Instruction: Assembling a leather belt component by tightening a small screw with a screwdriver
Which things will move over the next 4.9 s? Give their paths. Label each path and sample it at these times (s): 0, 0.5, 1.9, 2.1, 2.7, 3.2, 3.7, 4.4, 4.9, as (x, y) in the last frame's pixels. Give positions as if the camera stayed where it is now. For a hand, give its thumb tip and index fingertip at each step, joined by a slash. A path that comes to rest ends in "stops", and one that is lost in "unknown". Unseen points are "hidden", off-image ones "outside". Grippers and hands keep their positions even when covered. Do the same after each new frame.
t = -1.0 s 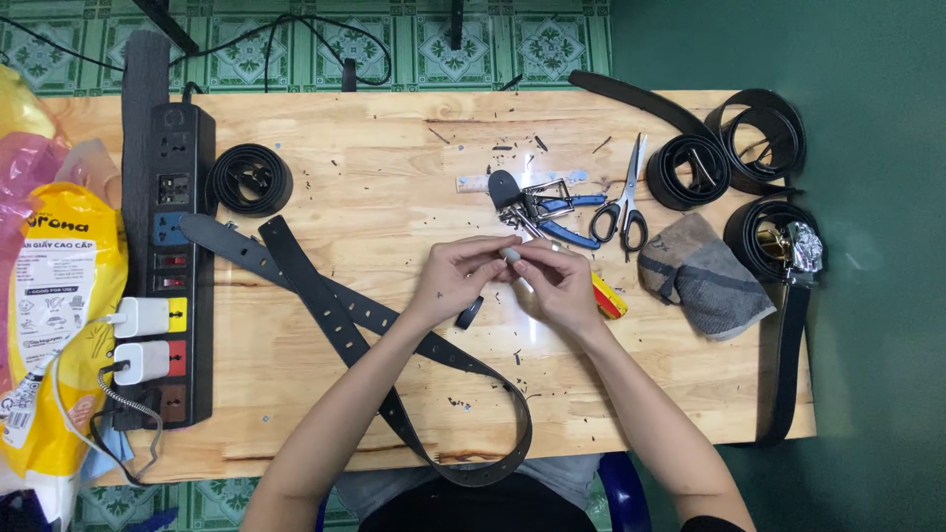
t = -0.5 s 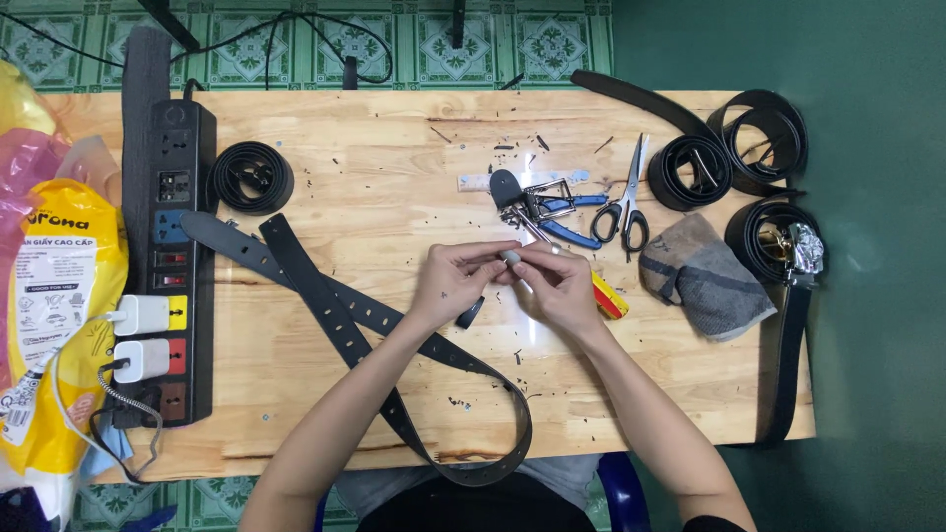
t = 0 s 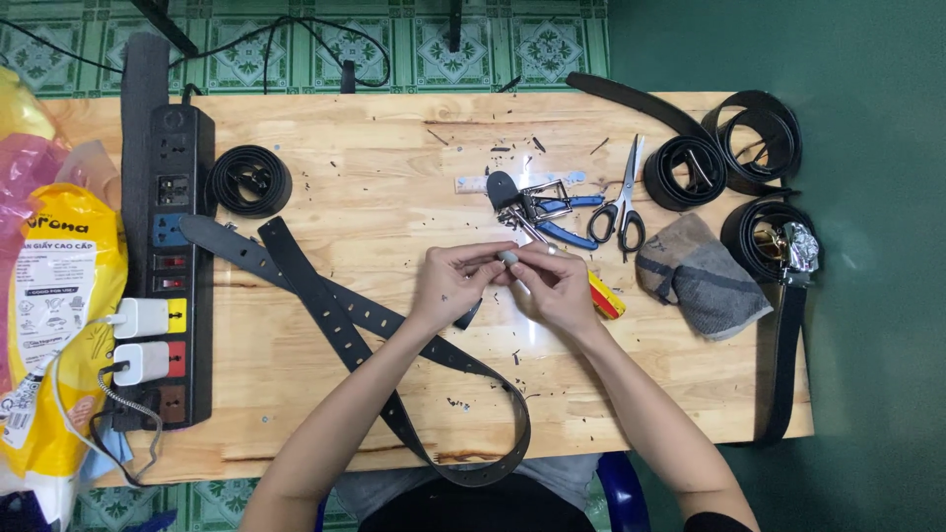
red and yellow screwdriver: (597, 287) (597, 287) (597, 287) (597, 287) (601, 271) (581, 262) (477, 251) (459, 254) (456, 258)
left hand: (500, 265)/(509, 241) (511, 267)/(509, 241) (520, 281)/(518, 239) (516, 282)/(514, 245) (497, 266)/(501, 250) (492, 267)/(493, 217) (478, 264)/(479, 209) (477, 266)/(478, 204) (480, 263)/(483, 231)
right hand: (510, 267)/(505, 251) (505, 273)/(504, 252) (499, 271)/(503, 260) (507, 270)/(505, 259) (546, 251)/(548, 243) (572, 240)/(572, 249) (520, 183)/(524, 237) (487, 195)/(494, 253) (485, 201)/(484, 258)

